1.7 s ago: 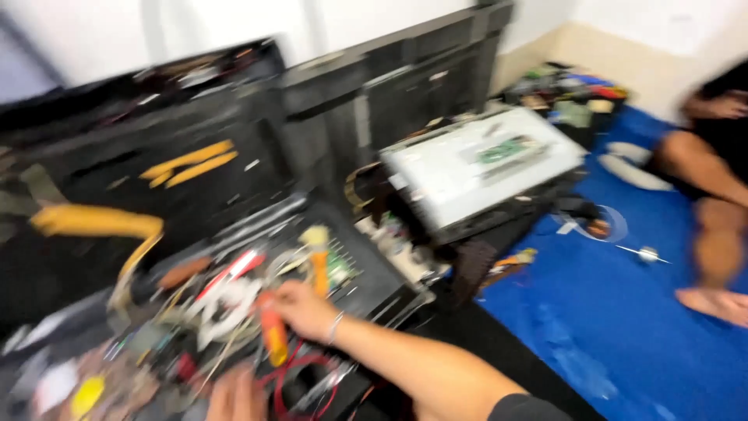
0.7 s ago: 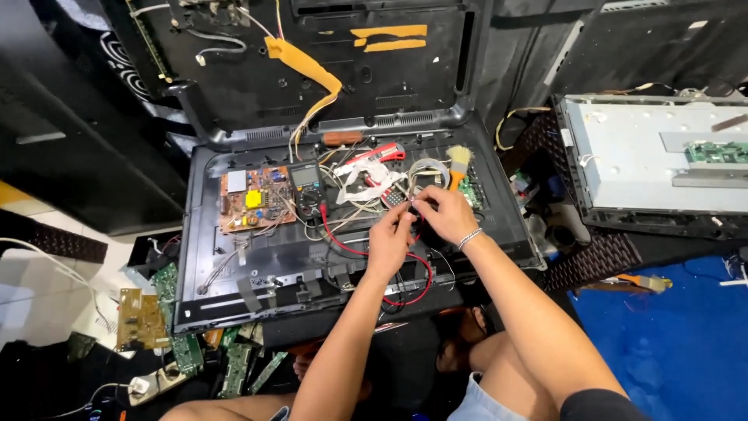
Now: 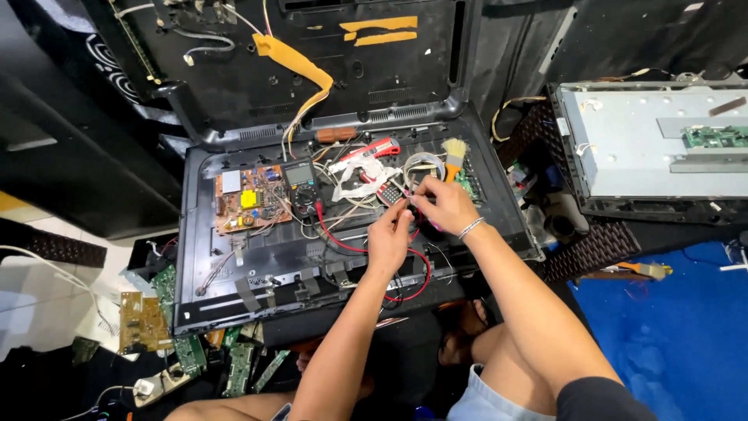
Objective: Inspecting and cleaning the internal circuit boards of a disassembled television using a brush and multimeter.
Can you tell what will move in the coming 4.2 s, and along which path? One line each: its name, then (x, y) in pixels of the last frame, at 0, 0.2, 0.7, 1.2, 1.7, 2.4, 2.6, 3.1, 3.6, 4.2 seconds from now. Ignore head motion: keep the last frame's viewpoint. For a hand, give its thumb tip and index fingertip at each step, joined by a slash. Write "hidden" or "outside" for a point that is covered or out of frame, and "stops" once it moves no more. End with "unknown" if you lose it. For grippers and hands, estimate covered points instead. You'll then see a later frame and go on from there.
thin flat metal tool: (425, 201) (431, 183) (427, 201) (425, 201) (427, 202) (427, 200) (427, 198) (429, 200) (448, 185) (462, 185)
right hand: (417, 201)/(421, 196) (424, 184)/(428, 183) (420, 200)/(426, 197) (418, 202)/(424, 198) (420, 203)/(426, 201) (419, 203)/(425, 203) (419, 199)/(424, 200) (421, 198)/(427, 199) (451, 167)/(451, 167) (467, 153)/(462, 145)

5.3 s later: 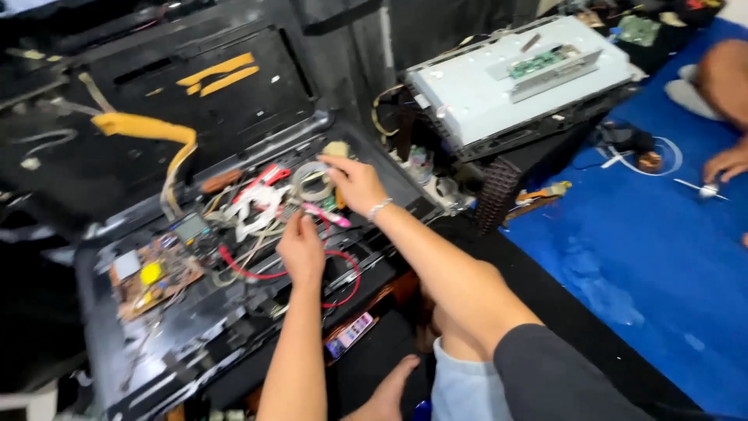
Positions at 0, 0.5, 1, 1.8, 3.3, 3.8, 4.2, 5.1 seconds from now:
thin flat metal tool: (338, 175) (355, 200) (354, 204) (355, 209) hidden (361, 214) (336, 206) (327, 210)
right hand: (333, 174)/(323, 160) (354, 201)/(349, 198) (355, 207)/(353, 202) (353, 211)/(351, 207) (359, 212)/(361, 211) (360, 214)/(360, 205) (334, 206)/(329, 200) (319, 210)/(315, 207)

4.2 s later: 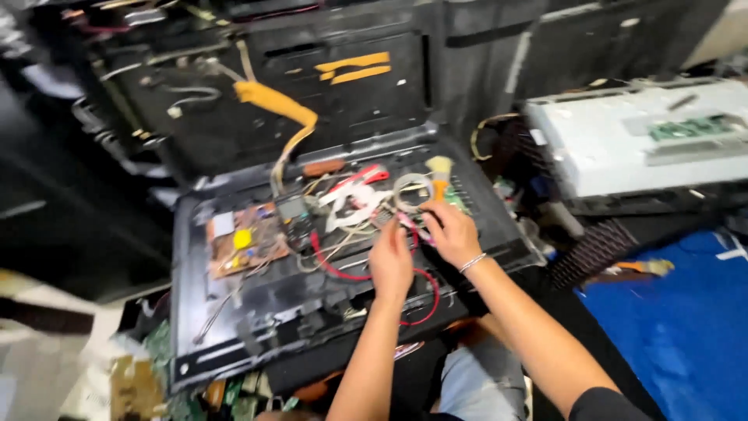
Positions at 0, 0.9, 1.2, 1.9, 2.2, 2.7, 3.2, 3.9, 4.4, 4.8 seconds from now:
thin flat metal tool: (429, 216) (418, 218) (418, 217) (412, 220) (414, 216) (422, 213) (426, 215) (434, 214) (436, 209) (435, 207)
right hand: (426, 216)/(423, 208) (411, 215)/(407, 211) (413, 215)/(409, 209) (401, 215)/(397, 214) (405, 212)/(399, 211) (408, 210)/(405, 211) (408, 214)/(403, 215) (407, 216)/(406, 215) (408, 211)/(406, 212) (406, 216)/(409, 218)

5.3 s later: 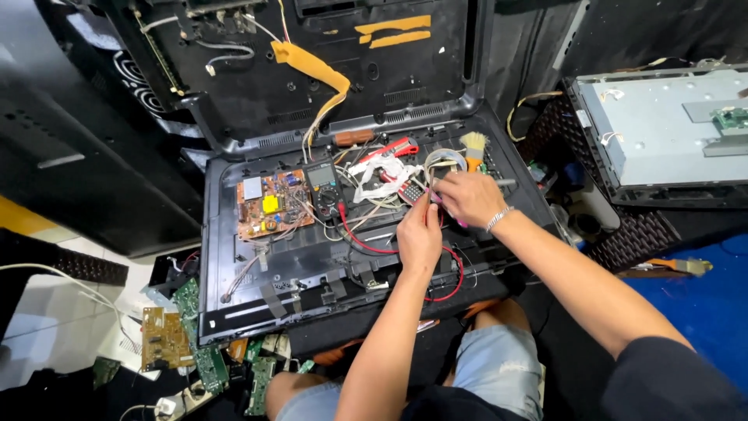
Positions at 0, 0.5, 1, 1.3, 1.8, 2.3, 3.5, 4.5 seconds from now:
thin flat metal tool: (472, 184) (467, 189) (469, 185) (471, 185) (472, 178) (469, 179) (470, 184) (452, 195)

